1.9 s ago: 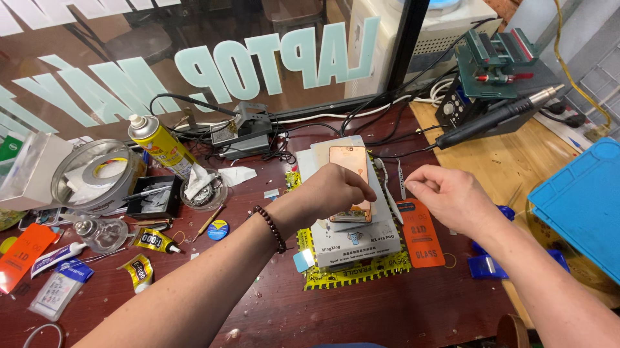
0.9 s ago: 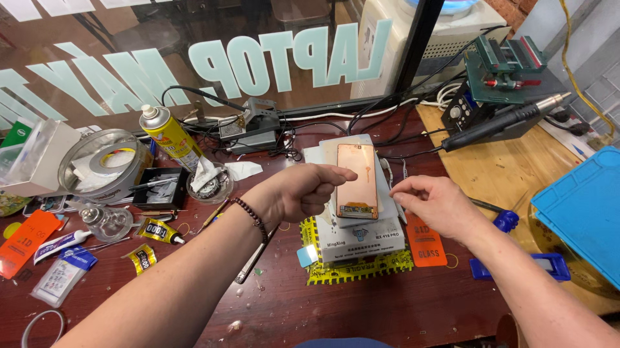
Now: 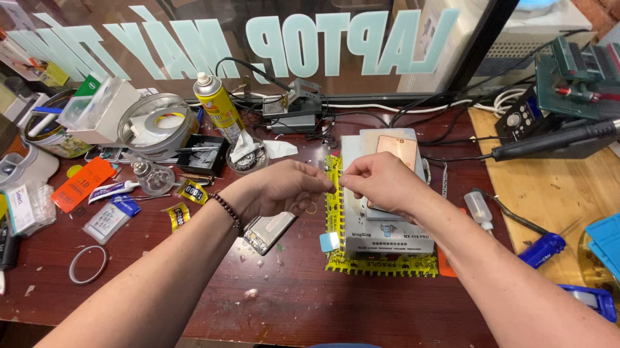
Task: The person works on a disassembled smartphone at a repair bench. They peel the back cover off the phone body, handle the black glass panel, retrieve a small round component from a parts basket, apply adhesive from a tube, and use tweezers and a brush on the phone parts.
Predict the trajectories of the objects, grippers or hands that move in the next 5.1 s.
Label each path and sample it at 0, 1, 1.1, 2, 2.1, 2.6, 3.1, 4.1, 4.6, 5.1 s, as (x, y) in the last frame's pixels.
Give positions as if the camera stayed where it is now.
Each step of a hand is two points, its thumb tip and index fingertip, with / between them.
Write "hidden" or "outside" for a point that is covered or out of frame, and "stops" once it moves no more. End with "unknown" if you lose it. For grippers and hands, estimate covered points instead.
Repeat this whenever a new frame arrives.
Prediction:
black thread snips: (194, 179) hidden hidden (318, 161) (357, 173) (418, 172) (419, 168) (407, 169) (407, 164) (437, 149)
left hand: (329, 186)/(324, 190) (222, 191)/(220, 187) (220, 186)/(219, 187) (323, 143)/(320, 129) (361, 149)/(356, 137) (387, 168)/(395, 192) (367, 165)/(370, 176) (360, 155)/(364, 165) (357, 151)/(362, 161) (346, 143)/(351, 149)
right hand: (340, 181)/(341, 187) (387, 203)/(389, 212) (387, 203)/(389, 212) (363, 175)/(353, 182) (359, 185)/(358, 191) (419, 160)/(404, 171) (423, 154)/(415, 164) (413, 158)/(397, 165) (412, 158)/(398, 160) (446, 144)/(432, 140)

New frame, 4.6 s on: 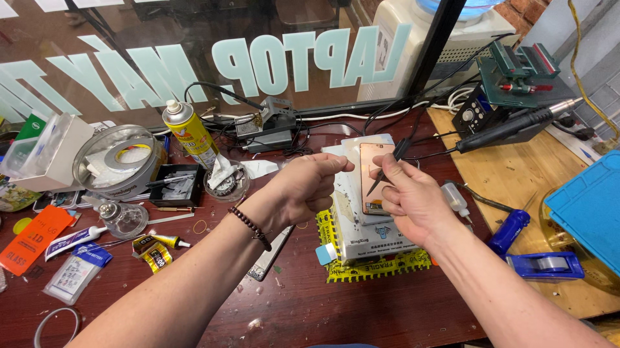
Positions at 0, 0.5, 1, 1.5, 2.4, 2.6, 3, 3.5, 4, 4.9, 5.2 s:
black thread snips: (389, 165) (416, 148) (350, 209) (335, 198) (554, 132) (507, 171) (427, 240) stops
left hand: (341, 159)/(347, 168) (328, 153)/(333, 158) (312, 151)/(318, 160) (314, 162)/(319, 170) (292, 159)/(295, 166) (300, 169)/(302, 175) (306, 191)/(307, 196) (335, 181)/(340, 196) (290, 180)/(298, 189) (311, 192)/(314, 195) (332, 193)/(330, 201)
right hand: (392, 159)/(378, 163) (423, 142)/(408, 140) (351, 197)/(339, 200) (339, 182)/(325, 186) (580, 114)/(550, 124) (588, 160)/(579, 171) (425, 238)/(434, 221) (340, 194)/(338, 194) (311, 165)/(304, 163) (329, 195)/(328, 202) (336, 206)/(338, 210)

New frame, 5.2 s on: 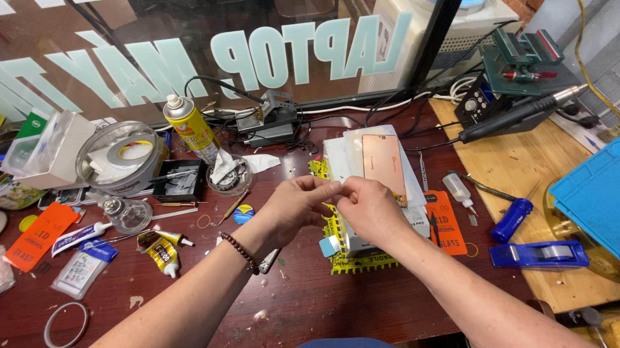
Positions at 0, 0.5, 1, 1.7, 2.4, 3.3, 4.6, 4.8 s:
left hand: (334, 186)/(332, 194) (318, 205)/(315, 198) (366, 213)/(374, 211) (399, 208)/(402, 206) (347, 191)/(345, 199) (301, 193)/(303, 200) (226, 218)/(224, 219) (247, 214)/(228, 218)
right hand: (339, 199)/(341, 202) (325, 213)/(318, 193) (373, 205)/(366, 179) (417, 204)/(397, 189) (347, 180)/(328, 180) (319, 198)/(320, 204) (352, 217)/(350, 223) (358, 217)/(355, 223)

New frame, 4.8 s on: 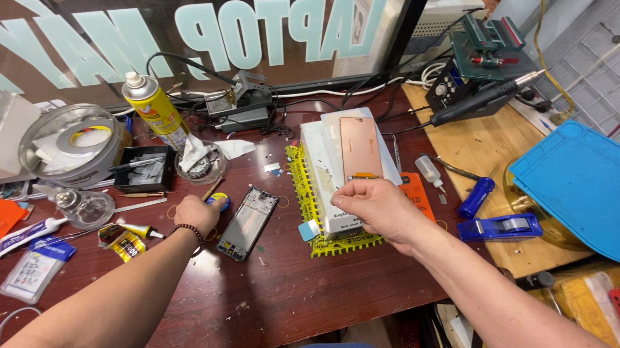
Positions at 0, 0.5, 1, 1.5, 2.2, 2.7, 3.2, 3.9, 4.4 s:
small round blue and yellow wire spool: (219, 202) (206, 183) (146, 152) (119, 127) (98, 160) (198, 177) (207, 180) (253, 135) (218, 142)
left hand: (222, 203)/(202, 209) (208, 182)/(200, 179) (137, 142)/(148, 141) (106, 115)/(108, 115) (100, 152)/(104, 150) (212, 178)/(225, 151) (233, 183)/(269, 140) (214, 157)/(234, 111) (198, 147)/(208, 137)
right hand: (337, 200)/(334, 206) (359, 175)/(355, 180) (466, 111)/(465, 118) (573, 120)/(573, 133) unknown

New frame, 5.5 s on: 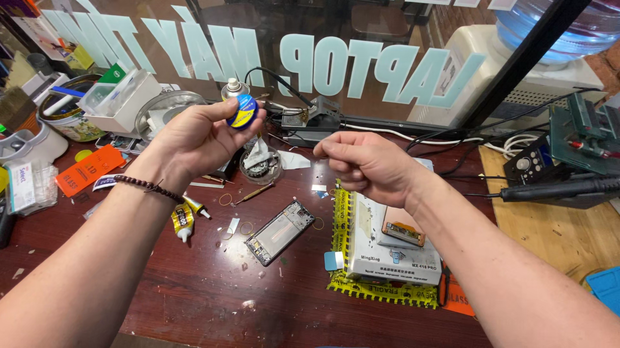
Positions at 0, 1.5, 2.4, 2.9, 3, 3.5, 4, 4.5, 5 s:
small round blue and yellow wire spool: (241, 111) (287, 195) stops
dark worn toothbrush: (517, 259) (517, 259) (517, 259) (490, 250) (496, 236) (511, 117) (315, 167) (325, 160) (267, 147)
left hand: (235, 94)/(248, 96) (295, 143)/(289, 143) (427, 184)/(433, 196) (420, 228)/(406, 241) (411, 226)/(402, 239) (327, 131)/(324, 122) (321, 155)/(336, 170) (340, 152)/(349, 157) (283, 129)/(282, 142)
right hand: (325, 145)/(318, 156) (547, 222)/(536, 233) (537, 259)/(529, 264) (488, 261)/(496, 256) (491, 252)/(502, 248) (494, 148)/(491, 138) (358, 147)/(347, 130) (345, 122)/(336, 127) (391, 172)/(388, 181)

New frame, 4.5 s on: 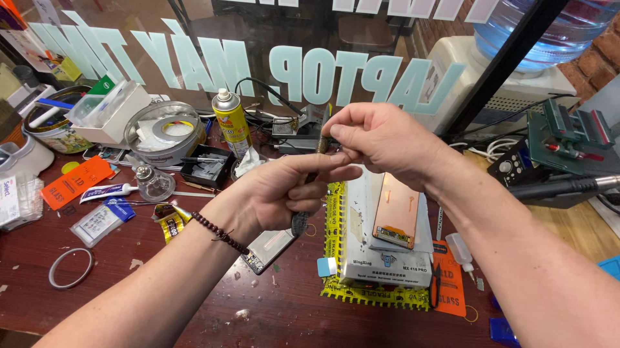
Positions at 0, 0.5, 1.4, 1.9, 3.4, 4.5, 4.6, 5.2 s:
dark worn toothbrush: (315, 166) (258, 155) (281, 155) (263, 199) (273, 217) (291, 165) (292, 166) (360, 163)
left hand: (330, 158)/(339, 163) (274, 137)/(273, 149) (284, 149)/(292, 143) (309, 178)/(313, 176) (262, 224)/(270, 220) (285, 166)/(292, 174) (289, 159)/(302, 169) (364, 147)/(368, 156)
right hand: (334, 129)/(325, 134) (380, 177)/(378, 186) (323, 194)/(327, 196) (315, 167)/(312, 164) (311, 178)/(320, 186) (314, 178)/(313, 186) (319, 178)/(319, 187) (397, 189)/(393, 195)

